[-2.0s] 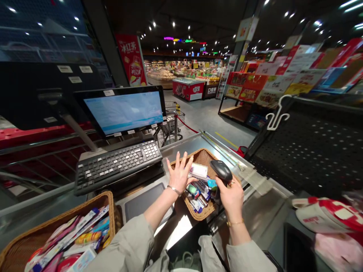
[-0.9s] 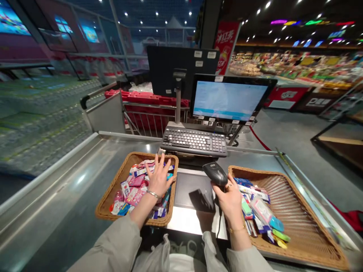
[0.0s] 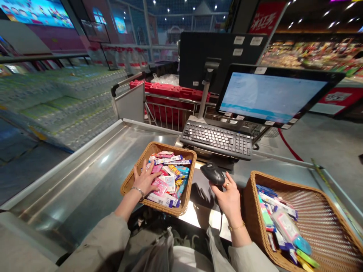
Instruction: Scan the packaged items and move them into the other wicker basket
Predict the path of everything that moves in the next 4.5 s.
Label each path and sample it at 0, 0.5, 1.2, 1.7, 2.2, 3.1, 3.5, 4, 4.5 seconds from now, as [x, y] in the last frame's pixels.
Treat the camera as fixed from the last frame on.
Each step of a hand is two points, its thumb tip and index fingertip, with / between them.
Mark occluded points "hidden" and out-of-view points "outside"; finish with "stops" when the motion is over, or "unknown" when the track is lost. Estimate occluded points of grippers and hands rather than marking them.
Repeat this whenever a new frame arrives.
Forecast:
black handheld barcode scanner: [213, 175] [212, 174] [214, 174] [220, 175] [220, 173] [225, 172] [226, 173] [229, 174] [250, 181]
flat pink candy packet: [161, 185] [158, 188] [167, 179] [187, 168] [204, 161] [212, 157] [212, 157] [214, 157] [230, 161]
left hand: [158, 188]/[161, 173] [151, 193]/[160, 176] [163, 184]/[166, 171] [180, 173]/[180, 160] [196, 167]/[195, 153] [204, 163]/[203, 149] [205, 163]/[204, 149] [207, 164]/[207, 149] [222, 167]/[223, 152]
right hand: [211, 184]/[213, 181] [211, 184]/[212, 181] [213, 184]/[213, 181] [220, 187]/[219, 181] [220, 185]/[221, 180] [225, 184]/[226, 179] [226, 183]/[226, 180] [228, 184]/[229, 178] [248, 193]/[248, 187]

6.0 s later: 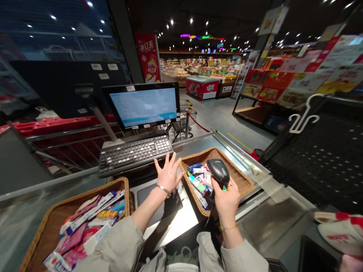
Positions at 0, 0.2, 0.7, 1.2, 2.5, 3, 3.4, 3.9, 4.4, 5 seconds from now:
black handheld barcode scanner: [218, 172] [206, 170] [172, 178] [149, 191] [144, 192] [145, 192] [147, 193] [150, 192] [149, 191] [153, 184]
white candy box with orange edge: [96, 240] [96, 240] [96, 240] hidden [100, 240] [100, 218] [102, 218] [105, 216] [103, 206] [127, 184]
left hand: [183, 171]/[182, 158] [172, 176]/[170, 164] [142, 194]/[140, 181] [109, 225]/[104, 212] [98, 229]/[94, 235] [89, 214]/[91, 220] [106, 235]/[96, 206] [106, 234]/[103, 205] [107, 220]/[97, 199] [127, 194]/[122, 173]
right hand: [213, 178]/[219, 177] [201, 177]/[207, 174] [171, 189]/[172, 184] [150, 201]/[151, 196] [144, 203]/[147, 198] [146, 203]/[148, 198] [147, 204]/[149, 199] [151, 204]/[153, 199] [151, 202]/[152, 198] [156, 196]/[156, 190]

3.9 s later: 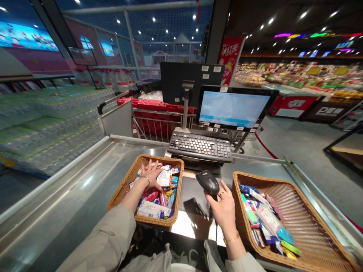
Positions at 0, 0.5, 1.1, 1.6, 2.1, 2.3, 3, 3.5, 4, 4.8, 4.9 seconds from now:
black handheld barcode scanner: [208, 183] [208, 181] [215, 178] [219, 179] [220, 179] [224, 179] [255, 187] [287, 202] [329, 225] [234, 179] [226, 177]
white candy box with orange edge: [164, 178] [168, 170] [192, 165] [199, 166] [200, 165] [203, 165] [223, 168] [236, 175] [261, 193] [258, 206] [258, 206]
left hand: [161, 190]/[163, 169] [167, 182]/[166, 163] [188, 173]/[191, 154] [194, 173]/[198, 154] [195, 173]/[200, 153] [198, 173]/[202, 153] [219, 176]/[225, 155] [232, 183]/[242, 162] [261, 198]/[268, 171] [190, 180]/[192, 166] [182, 180]/[182, 166]
right hand: [207, 193]/[208, 190] [208, 191]/[208, 188] [215, 190]/[216, 184] [220, 190]/[220, 184] [221, 190]/[221, 183] [224, 190]/[224, 184] [250, 197]/[255, 191] [277, 206]/[286, 203] [315, 225]/[319, 229] [229, 185]/[231, 185] [222, 185]/[224, 183]

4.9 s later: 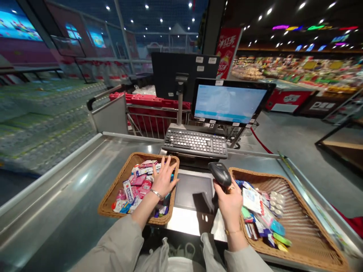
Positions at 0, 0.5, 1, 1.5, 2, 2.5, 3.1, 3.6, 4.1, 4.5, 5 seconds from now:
black handheld barcode scanner: [220, 175] [195, 178] [190, 178] [191, 178] [190, 177] [191, 177] [192, 177] [194, 176] stops
yellow candy tube: [158, 178] [158, 178] [158, 184] [160, 181] [152, 161] [153, 173] [156, 170] [154, 176] stops
left hand: [176, 179]/[176, 164] [153, 183]/[155, 172] [160, 185]/[161, 179] [163, 182]/[162, 179] [156, 160]/[156, 159] [148, 164]/[148, 167] [160, 170]/[157, 169] [156, 178]/[156, 175] [152, 177]/[154, 175] [153, 180]/[153, 174] [152, 177]/[151, 175]
right hand: [216, 182]/[218, 180] [194, 186]/[195, 183] [189, 187]/[190, 183] [190, 186]/[191, 181] [189, 186]/[190, 182] [190, 186]/[191, 181] [192, 187]/[192, 181] [194, 186]/[194, 180] stops

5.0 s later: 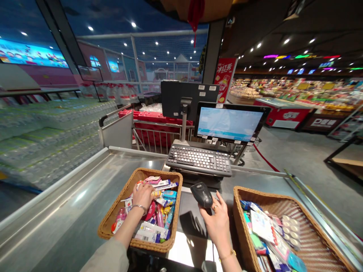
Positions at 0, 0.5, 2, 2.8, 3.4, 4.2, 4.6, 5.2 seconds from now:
black handheld barcode scanner: [202, 196] [201, 195] [197, 198] [197, 199] [196, 202] [197, 205] [197, 205] [204, 201]
yellow candy tube: [155, 194] [169, 183] [181, 180] [181, 182] [178, 180] [173, 179] [174, 179] [179, 179]
left hand: [155, 194]/[155, 192] [167, 185]/[167, 182] [178, 182]/[180, 179] [177, 182]/[180, 179] [172, 179]/[177, 178] [170, 177]/[174, 177] [172, 177]/[175, 177] [176, 178]/[180, 176]
right hand: [202, 206]/[202, 200] [203, 206]/[202, 199] [204, 209]/[200, 199] [205, 211]/[199, 200] [204, 214]/[198, 200] [206, 215]/[199, 204] [207, 216]/[199, 203] [212, 213]/[206, 202]

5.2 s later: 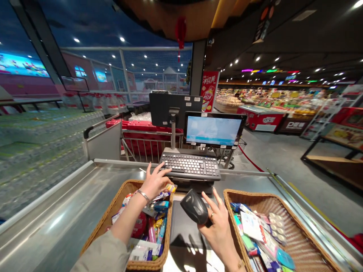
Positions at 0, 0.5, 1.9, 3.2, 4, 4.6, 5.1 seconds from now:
black handheld barcode scanner: [195, 207] [210, 204] [305, 236] [237, 202] [200, 195] [210, 197] [207, 196]
yellow candy tube: [170, 187] [185, 188] [248, 219] hidden hidden hidden hidden
blue candy pack: [162, 205] [162, 205] [162, 205] [162, 205] [162, 205] [164, 208] [161, 196]
left hand: [167, 187]/[171, 185] [182, 188]/[185, 185] [246, 221]/[250, 220] [194, 205]/[190, 181] [158, 213]/[158, 200] [167, 212]/[163, 205] [162, 199]/[161, 197]
right hand: [203, 219]/[197, 208] [216, 218]/[212, 209] [298, 242]/[305, 247] [233, 208]/[237, 208] [197, 204]/[200, 205] [207, 205]/[210, 203] [204, 205]/[207, 205]

